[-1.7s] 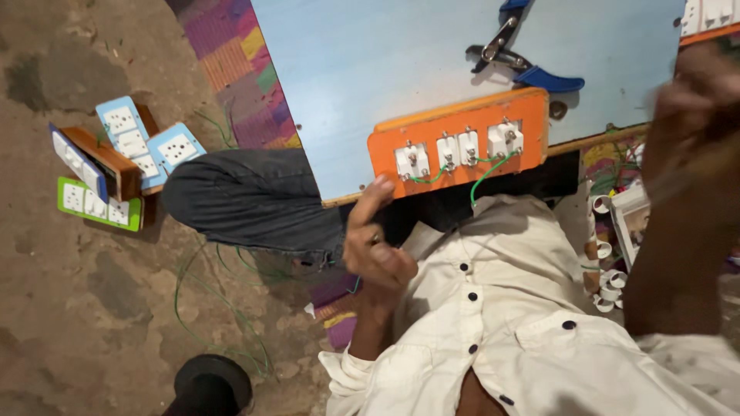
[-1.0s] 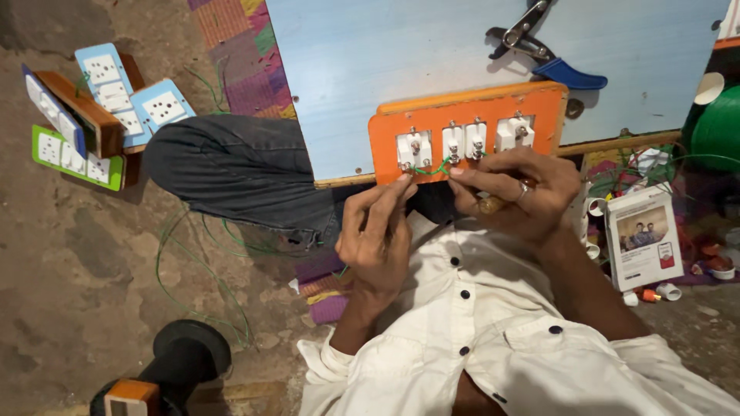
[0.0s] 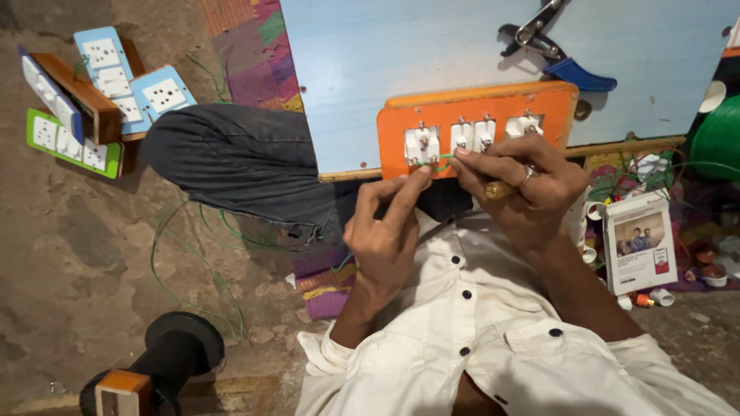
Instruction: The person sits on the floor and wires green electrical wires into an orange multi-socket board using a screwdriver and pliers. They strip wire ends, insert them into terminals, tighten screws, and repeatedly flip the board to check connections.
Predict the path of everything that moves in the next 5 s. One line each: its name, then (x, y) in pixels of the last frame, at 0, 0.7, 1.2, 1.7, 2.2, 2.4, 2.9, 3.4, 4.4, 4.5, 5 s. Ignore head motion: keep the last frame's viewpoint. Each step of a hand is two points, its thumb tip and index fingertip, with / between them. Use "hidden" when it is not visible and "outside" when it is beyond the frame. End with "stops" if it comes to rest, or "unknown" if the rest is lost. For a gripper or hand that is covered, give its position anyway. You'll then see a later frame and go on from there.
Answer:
orange socket faceplate: (474, 131) (475, 129) (478, 129) (467, 130) (462, 136) (461, 138) (451, 134) (491, 136) (487, 140) (478, 140) (473, 148)
amber-handled screwdriver: (497, 190) (483, 186) (487, 170) (483, 204) (478, 241) (472, 222) (492, 231) (493, 239) (457, 229) (454, 228) (466, 120)
green wire: hidden (324, 263) (336, 261) (342, 264) (400, 170) hidden hidden hidden (383, 259) (376, 255) (378, 189)
left hand: (408, 201)/(422, 169) (413, 182)/(436, 147) (439, 175)/(440, 145) (428, 192)/(433, 153) (430, 185)/(419, 166) (422, 180)/(406, 161) (408, 177)/(388, 162) (445, 192)/(435, 175) (414, 190)/(448, 181) (421, 186)/(438, 168) (405, 231)/(397, 227)
right hand: (457, 163)/(468, 149) (452, 166)/(460, 145) (505, 168)/(545, 173) (445, 218)/(451, 225) (436, 250)/(417, 253) (423, 245)/(421, 234) (441, 259)/(445, 260) (443, 247)/(431, 256) (423, 254)/(446, 232) (435, 241)/(458, 219) (420, 290)/(412, 263)

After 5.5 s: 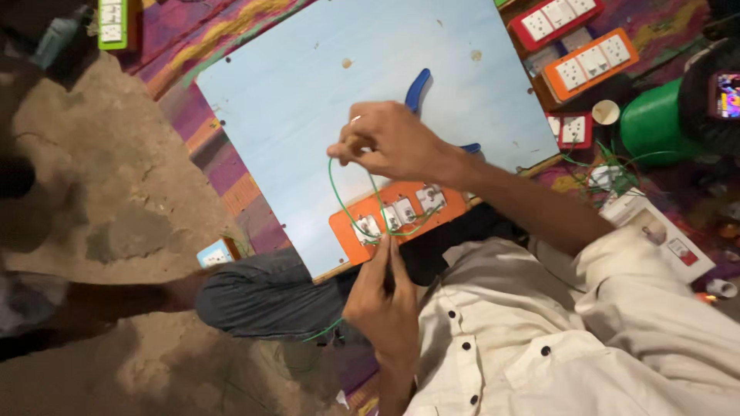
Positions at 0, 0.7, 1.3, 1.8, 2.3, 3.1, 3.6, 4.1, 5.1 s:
blue-handled pliers: (417, 92) (417, 92) (439, 256) (443, 265) (443, 274) (457, 229) (449, 257) (369, 163) hidden
amber-handled screwdriver: (356, 143) (366, 193) stops
green wire: (335, 185) (342, 159) (351, 164) (357, 165) (386, 239) (331, 251) (336, 247) hidden hidden
left hand: (393, 249)/(383, 233) (392, 250)/(381, 231) (398, 266)/(391, 252) (393, 264)/(391, 252) (296, 240)/(295, 222) (426, 238)/(409, 237) (420, 245)/(391, 274) unknown
right hand: (328, 154)/(346, 157) (443, 156)/(456, 59) (437, 273)/(429, 240) (431, 280)/(436, 255) (435, 289)/(435, 260) (441, 238)/(448, 214) (442, 288)/(423, 250) (372, 195)/(379, 131) (346, 240)/(355, 214)

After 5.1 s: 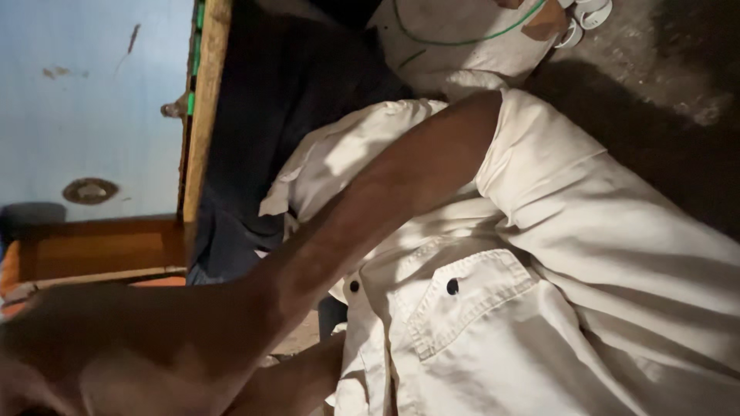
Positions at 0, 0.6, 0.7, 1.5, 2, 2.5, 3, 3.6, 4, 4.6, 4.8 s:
amber-handled screwdriver: (20, 345) (20, 345) (20, 345) (20, 345) (20, 345) (20, 345) (20, 345) (20, 345) outside (195, 311) (136, 324)
green wire: hidden hidden hidden hidden (193, 343) (199, 307) (206, 292) (125, 331) (194, 356) (193, 337) (185, 365)
left hand: (187, 364)/(189, 351) (194, 366)/(190, 356) (193, 367)/(189, 356) (209, 357)/(199, 348) (250, 323)/(230, 338) (230, 341)/(204, 329) (222, 330)/(183, 342) (173, 407)/(168, 403) (125, 379)/(143, 379) (159, 338)/(135, 387) (177, 398)/(153, 394)
right hand: outside outside outside (126, 399)/outside (242, 301)/(194, 316) unknown

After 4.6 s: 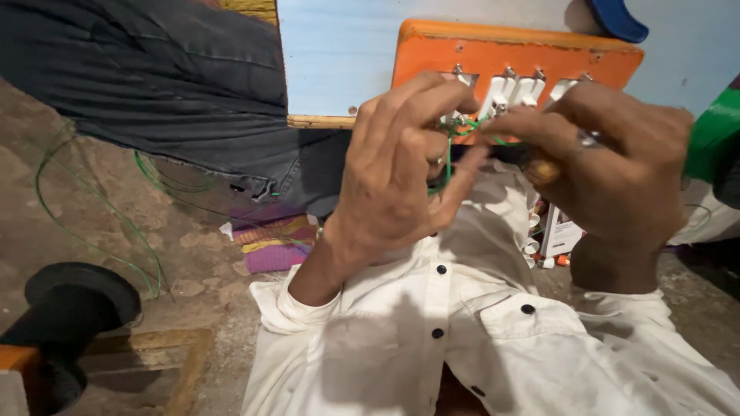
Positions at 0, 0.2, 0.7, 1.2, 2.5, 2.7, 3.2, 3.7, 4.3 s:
orange socket faceplate: (515, 87) (515, 87) (515, 87) (515, 87) (515, 87) (515, 87) (515, 87) (515, 87) (499, 82)
amber-handled screwdriver: (541, 171) (591, 144) (643, 180) (580, 187) (589, 155) (569, 144) (565, 150) outside (604, 154)
green wire: (447, 171) (457, 180) (453, 152) (462, 130) (456, 169) (457, 170) (462, 173) hidden hidden
left hand: (491, 147)/(443, 141) (488, 194)/(419, 161) (430, 151)/(435, 136) (459, 158)/(474, 129) (455, 123)/(446, 100) (455, 120)/(446, 98) (458, 126)/(464, 105) (476, 152)/(515, 90) (501, 132)/(539, 91)
right hand: (528, 123)/(516, 113) (543, 122)/(547, 99) (584, 132)/(598, 106) (500, 145)/(514, 135) (526, 123)/(546, 101) (516, 123)/(533, 99) (521, 111)/(531, 100) (666, 133)/(719, 84) (585, 197)/(613, 179)

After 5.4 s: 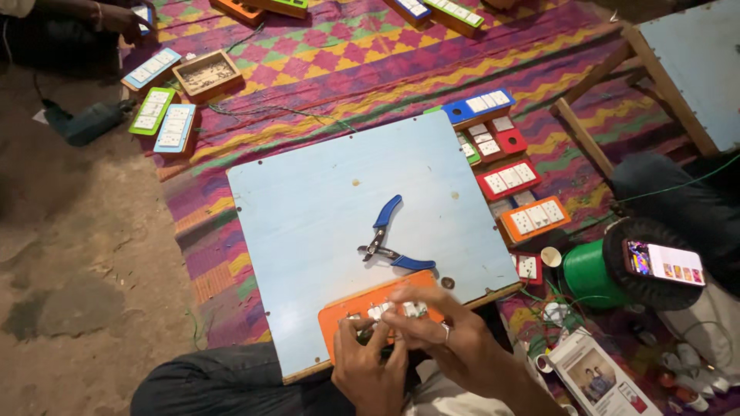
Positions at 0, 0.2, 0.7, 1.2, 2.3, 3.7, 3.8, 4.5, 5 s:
orange socket faceplate: (379, 310) (378, 308) (380, 310) (377, 313) (378, 311) (343, 370) (333, 371) (421, 332) (450, 346)
amber-handled screwdriver: (410, 335) (418, 328) (412, 332) hidden hidden (362, 278) stops
green wire: hidden hidden hidden hidden hidden outside (356, 406) (447, 389) (446, 380)
left hand: (406, 332)/(391, 309) (408, 331)/(392, 308) (387, 331)/(374, 319) (376, 346)/(369, 335) (376, 341)/(368, 322) (351, 406)/(371, 343) (325, 386)/(356, 337) (417, 340)/(442, 307) (431, 354)/(465, 325)
right hand: (412, 335)/(401, 318) (410, 328)/(402, 315) (404, 345)/(417, 319) (390, 352)/(377, 344) (383, 351)/(368, 335) (364, 415)/(400, 393) (367, 384)/(396, 380) outside/(522, 405) outside/(482, 360)

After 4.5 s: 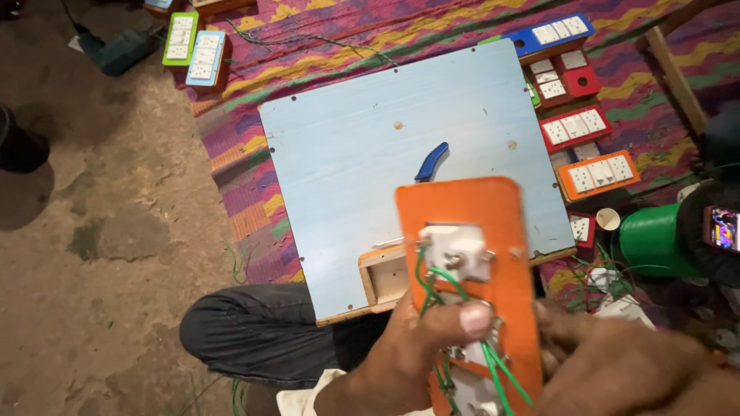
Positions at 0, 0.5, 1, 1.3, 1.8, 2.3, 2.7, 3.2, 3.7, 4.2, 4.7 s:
orange socket faceplate: (472, 300) (498, 313) (500, 317) (431, 327) (416, 226) (443, 239) (441, 250) (433, 269) (444, 268) (445, 266) (443, 242)
wooden box base with orange sides: (387, 277) (387, 277) (387, 277) (387, 277) (387, 277) (387, 277) (387, 277) (387, 277) (387, 277) (387, 277) (355, 274)
assembled orange socket box: (599, 174) (599, 174) (599, 174) (599, 174) (599, 174) (599, 174) (599, 174) (599, 174) (586, 182) (654, 200) (280, 254)
green wire: (491, 358) (490, 348) (498, 381) hidden hidden hidden hidden (446, 325) (446, 325) (446, 325) hidden
left hand: (469, 311)/(495, 272) (485, 328)/(520, 294) (487, 343)/(495, 274) (414, 294)/(414, 242) (419, 264)/(419, 260) (424, 282)/(423, 271) (424, 307)/(426, 289) (452, 304)/(419, 247) (455, 296)/(418, 240) (458, 297)/(419, 238) (246, 280)/(260, 246)
right hand: outside/(593, 398) (587, 403)/(527, 327) (568, 413)/(518, 323) (437, 316)/(421, 211) (433, 260)/(437, 199) (436, 265)/(465, 219) (443, 284)/(449, 229) (468, 309)/(454, 244) (598, 183)/(571, 132) (626, 228)/(657, 162) (454, 279)/(446, 234)

